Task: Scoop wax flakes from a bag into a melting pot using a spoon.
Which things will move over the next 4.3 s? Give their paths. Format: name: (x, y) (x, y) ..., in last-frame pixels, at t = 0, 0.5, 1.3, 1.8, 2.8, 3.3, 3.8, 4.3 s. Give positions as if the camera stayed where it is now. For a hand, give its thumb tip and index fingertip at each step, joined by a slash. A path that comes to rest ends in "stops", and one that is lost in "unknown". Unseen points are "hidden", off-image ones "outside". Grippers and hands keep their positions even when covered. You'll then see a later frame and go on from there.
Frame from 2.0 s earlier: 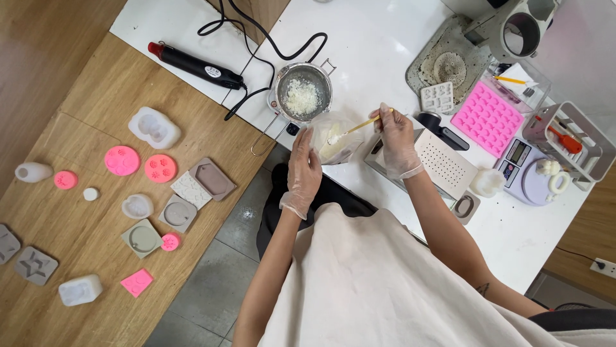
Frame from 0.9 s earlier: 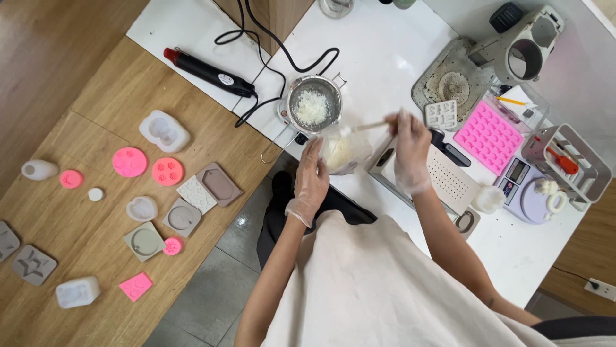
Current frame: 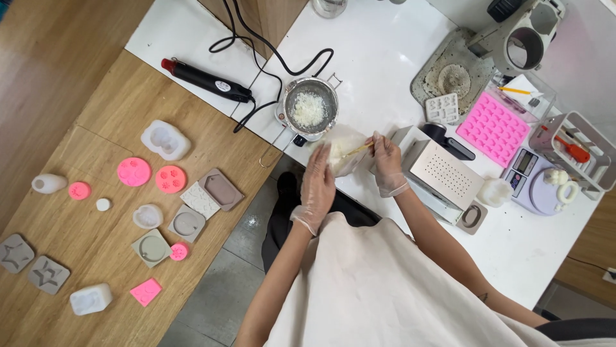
long gold spoon: (357, 149) (364, 139) (335, 112) (355, 151) (365, 139) (337, 103) (366, 118) (350, 149)
left hand: (329, 166)/(331, 142) (317, 158)/(317, 134) (319, 159)/(318, 136) (329, 162)/(327, 138) (318, 158)/(318, 134) (321, 158)/(319, 135) (321, 157)/(320, 135) (337, 169)/(344, 149)
right hand: (376, 134)/(365, 144) (394, 119)/(379, 131) (353, 105)/(344, 111) (362, 146)/(362, 151) (395, 119)/(379, 131) (357, 87)/(346, 98) (402, 104)/(383, 113) (360, 140)/(358, 152)

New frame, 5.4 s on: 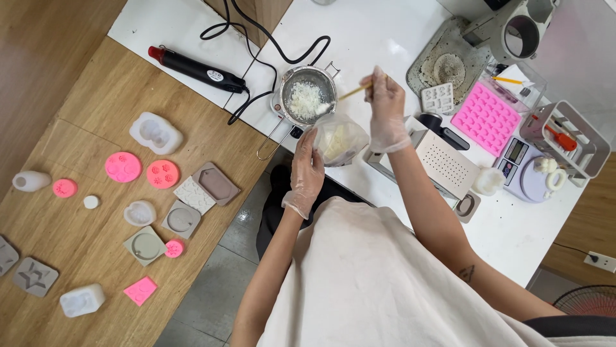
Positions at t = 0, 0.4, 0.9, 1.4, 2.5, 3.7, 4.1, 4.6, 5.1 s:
long gold spoon: (346, 95) (314, 95) (362, 137) (343, 143) (348, 88) (346, 136) (345, 145) (359, 138) (344, 99)
left hand: (316, 149)/(316, 126) (318, 149)/(319, 126) (327, 158)/(328, 133) (334, 161)/(340, 136) (319, 156)/(319, 130) (329, 158)/(333, 136) (328, 158)/(332, 135) (324, 155)/(326, 131) (323, 159)/(322, 132)
right hand: (380, 68)/(363, 82) (312, 91)/(316, 93) (381, 128)/(370, 137) (353, 128)/(348, 143) (378, 65)/(364, 78) (356, 132)/(352, 139) (356, 125)/(350, 140) (384, 113)/(371, 127) (364, 77)/(356, 88)

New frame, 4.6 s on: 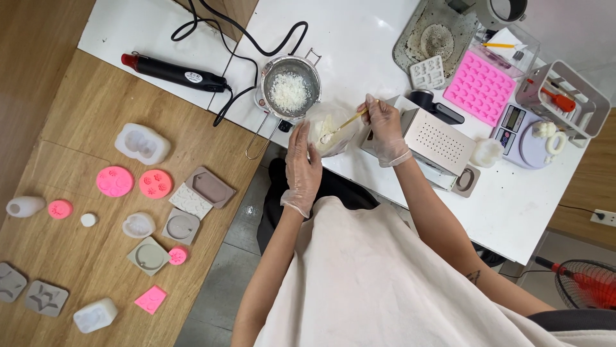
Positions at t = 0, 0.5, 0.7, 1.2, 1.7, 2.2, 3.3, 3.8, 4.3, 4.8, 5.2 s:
long gold spoon: (346, 123) (325, 84) (303, 97) (357, 117) (337, 133) (344, 123) (355, 110) (330, 134) (348, 128) (357, 108) (320, 67)
clear plastic bag of wax flakes: (332, 130) (331, 131) (327, 138) (332, 134) (326, 132) (329, 130) (331, 132) (316, 131) (334, 130) (336, 130) (329, 130)
left hand: (311, 144)/(310, 120) (311, 148)/(307, 121) (312, 143)/(308, 118) (312, 146)/(310, 121) (330, 153)/(332, 126) (307, 145)/(307, 120) (311, 145)/(309, 123) (324, 154)/(323, 129) (316, 146)/(314, 122) (315, 142)/(310, 118) (314, 141)/(307, 117)
right hand: (369, 95)/(358, 111) (343, 59)/(336, 71) (298, 92)/(303, 95) (387, 95)/(373, 108) (346, 118)/(341, 131) (368, 97)/(357, 111) (395, 94)/(371, 107) (340, 120)/(333, 131) (369, 106)/(356, 119) (388, 83)/(370, 97) (338, 48)/(323, 62)

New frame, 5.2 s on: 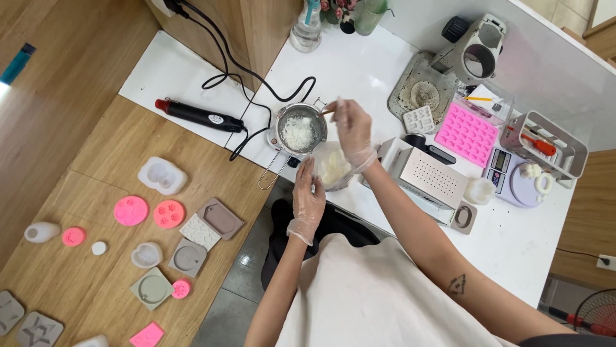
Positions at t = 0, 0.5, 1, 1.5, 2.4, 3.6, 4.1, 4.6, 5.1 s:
long gold spoon: (324, 113) (359, 147) (339, 169) (345, 164) (324, 116) (337, 173) (350, 162) (329, 131) (327, 132)
left hand: (319, 177)/(312, 155) (319, 180)/(313, 159) (334, 188)/(333, 165) (315, 183)/(314, 159) (312, 182)/(310, 157) (333, 192)/(330, 167) (319, 186)/(315, 160) stops
right hand: (339, 98)/(327, 109) (393, 133)/(374, 144) (347, 158)/(345, 171) (366, 140)/(354, 153) (332, 99)/(328, 111) (346, 155)/(338, 168) (371, 138)/(359, 152) (358, 105)/(343, 118) (341, 127)/(333, 133)

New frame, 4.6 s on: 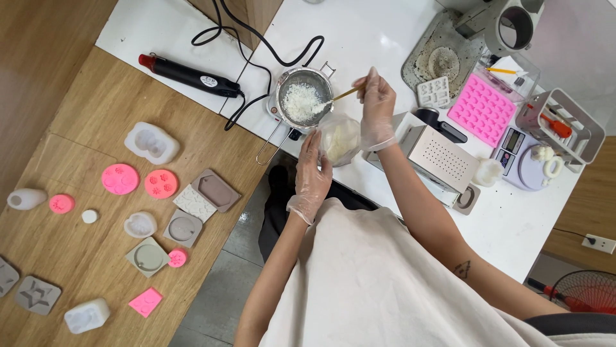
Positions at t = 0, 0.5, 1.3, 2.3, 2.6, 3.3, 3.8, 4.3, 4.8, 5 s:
long gold spoon: (340, 97) (339, 99) (344, 142) (346, 105) (314, 96) (354, 141) (349, 143) (359, 120) (314, 101) (335, 95)
left hand: (324, 155)/(320, 129) (323, 157)/(320, 127) (326, 160)/(325, 131) (317, 153)/(315, 126) (319, 155)/(315, 127) (335, 164)/(332, 134) (335, 166)/(332, 135) (319, 155)/(313, 125) stops
right hand: (375, 68)/(357, 83) (356, 94)/(345, 100) (356, 128)/(354, 143) (381, 79)/(364, 90) (326, 87)/(316, 96) (364, 133)/(361, 144) (367, 123)/(356, 133) (390, 94)/(375, 107) (320, 94)/(320, 102) (353, 84)/(342, 93)

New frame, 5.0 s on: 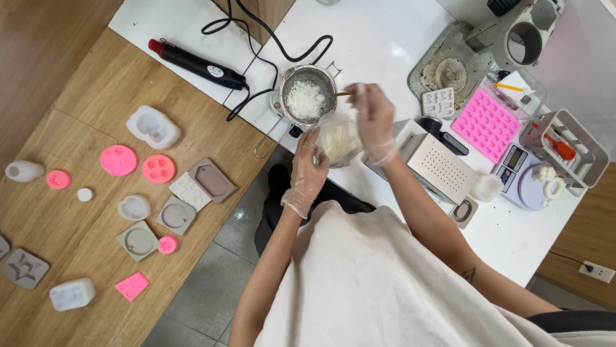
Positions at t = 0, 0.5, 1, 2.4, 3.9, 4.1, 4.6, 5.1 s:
long gold spoon: (341, 93) (351, 137) (352, 137) (347, 86) (360, 114) (347, 79) (346, 85) (353, 137)
left hand: (321, 154)/(319, 124) (336, 160)/(336, 128) (333, 159)/(334, 128) (322, 152)/(320, 122) (319, 151)/(318, 122) (322, 155)/(320, 129) (323, 153)/(322, 123) (346, 163)/(348, 134)
right hand: (359, 84)/(347, 91) (360, 131)/(361, 137) (369, 120)/(358, 129) (369, 79)/(356, 84) (391, 90)/(376, 101) (370, 61)/(357, 71) (369, 74)/(358, 77) (361, 135)/(355, 144)

